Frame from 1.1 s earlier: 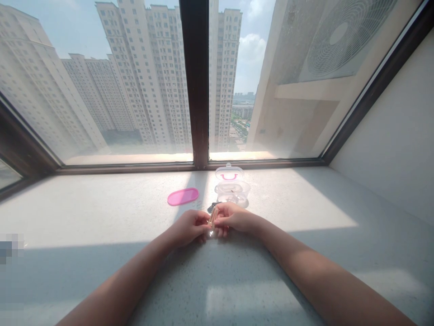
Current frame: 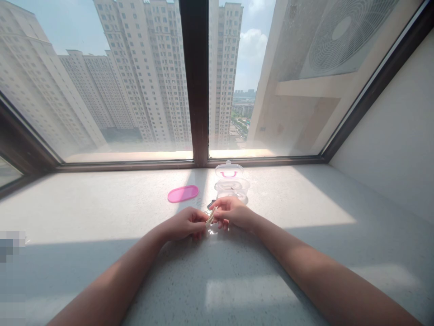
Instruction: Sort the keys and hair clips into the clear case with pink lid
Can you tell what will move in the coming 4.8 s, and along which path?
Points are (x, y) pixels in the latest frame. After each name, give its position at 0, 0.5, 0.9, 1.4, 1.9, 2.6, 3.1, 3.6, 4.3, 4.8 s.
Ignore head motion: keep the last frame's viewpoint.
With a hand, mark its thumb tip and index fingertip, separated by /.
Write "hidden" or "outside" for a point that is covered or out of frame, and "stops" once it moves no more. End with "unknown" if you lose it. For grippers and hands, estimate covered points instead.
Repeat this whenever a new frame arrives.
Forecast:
gold metal hair clip: (211, 217) (210, 222) (210, 220) (211, 222) (222, 184) (231, 187) (228, 188) hidden hidden hidden
black snap hair clip: hidden (215, 202) (215, 202) (215, 202) (215, 202) (215, 202) (215, 202) (215, 202) (215, 202) (213, 211)
left hand: (211, 226)/(212, 234) (205, 232)/(209, 238) (207, 232)/(209, 237) (208, 232)/(207, 239) (203, 208)/(207, 211) (196, 201)/(195, 208) (196, 201)/(194, 210) (208, 217)/(211, 209) (213, 226)/(216, 217) (204, 214)/(206, 217)
right hand: (212, 215)/(210, 210) (213, 221)/(212, 217) (214, 218)/(217, 216) (214, 221)/(211, 219) (227, 183)/(227, 184) (235, 185)/(233, 189) (234, 186)/(231, 189) (232, 191)/(226, 181) (236, 192)/(226, 180) (220, 208)/(213, 198)

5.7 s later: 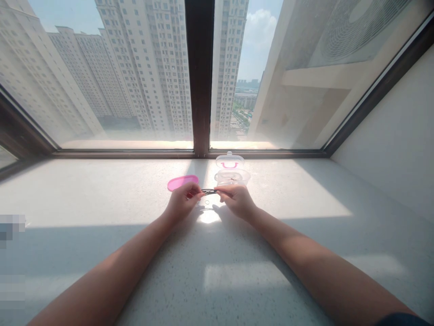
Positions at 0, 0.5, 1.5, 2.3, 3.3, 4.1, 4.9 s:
black snap hair clip: (206, 191) (198, 182) (191, 182) (192, 197) (200, 195) stops
left hand: (203, 193)/(200, 196) (196, 185)/(194, 181) (197, 186)/(196, 190) (202, 208)/(205, 208) (206, 204)/(206, 206) stops
right hand: (219, 193)/(213, 190) (216, 195)/(212, 190) (209, 196)/(219, 196) (209, 204)/(212, 201) (208, 204)/(213, 202) (206, 203)/(207, 197) (207, 203)/(207, 201)

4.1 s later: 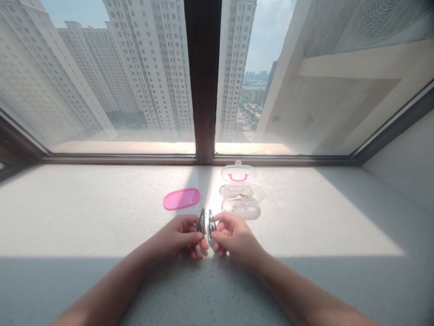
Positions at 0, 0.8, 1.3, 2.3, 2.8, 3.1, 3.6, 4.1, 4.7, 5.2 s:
left hand: (207, 237)/(210, 237) (207, 235)/(209, 234) (209, 233)/(209, 235) (211, 230)/(209, 230) (210, 230)/(209, 228) stops
right hand: (209, 235)/(210, 224) (210, 235)/(210, 228) (210, 231)/(213, 228) (210, 230)/(219, 231) stops

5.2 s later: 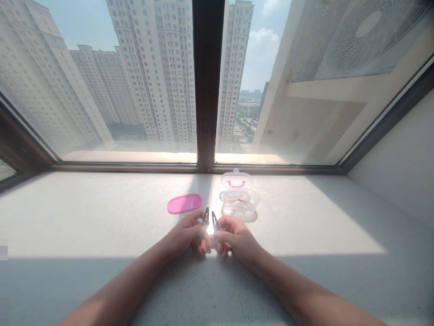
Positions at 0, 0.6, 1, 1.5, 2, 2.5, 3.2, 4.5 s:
right hand: (215, 234)/(217, 232) (217, 235)/(219, 232) (216, 234)/(214, 226) (217, 234)/(217, 223) (216, 234)/(216, 226) stops

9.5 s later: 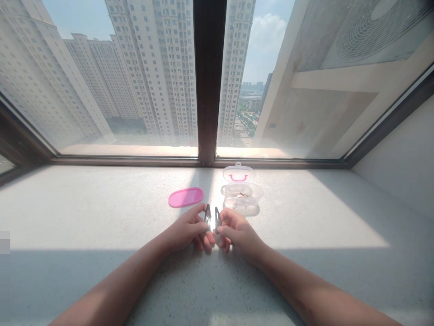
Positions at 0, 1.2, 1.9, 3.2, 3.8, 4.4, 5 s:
right hand: (218, 230)/(221, 225) (216, 226)/(219, 224) (214, 223)/(219, 223) (218, 231)/(213, 219) (219, 233)/(219, 222) stops

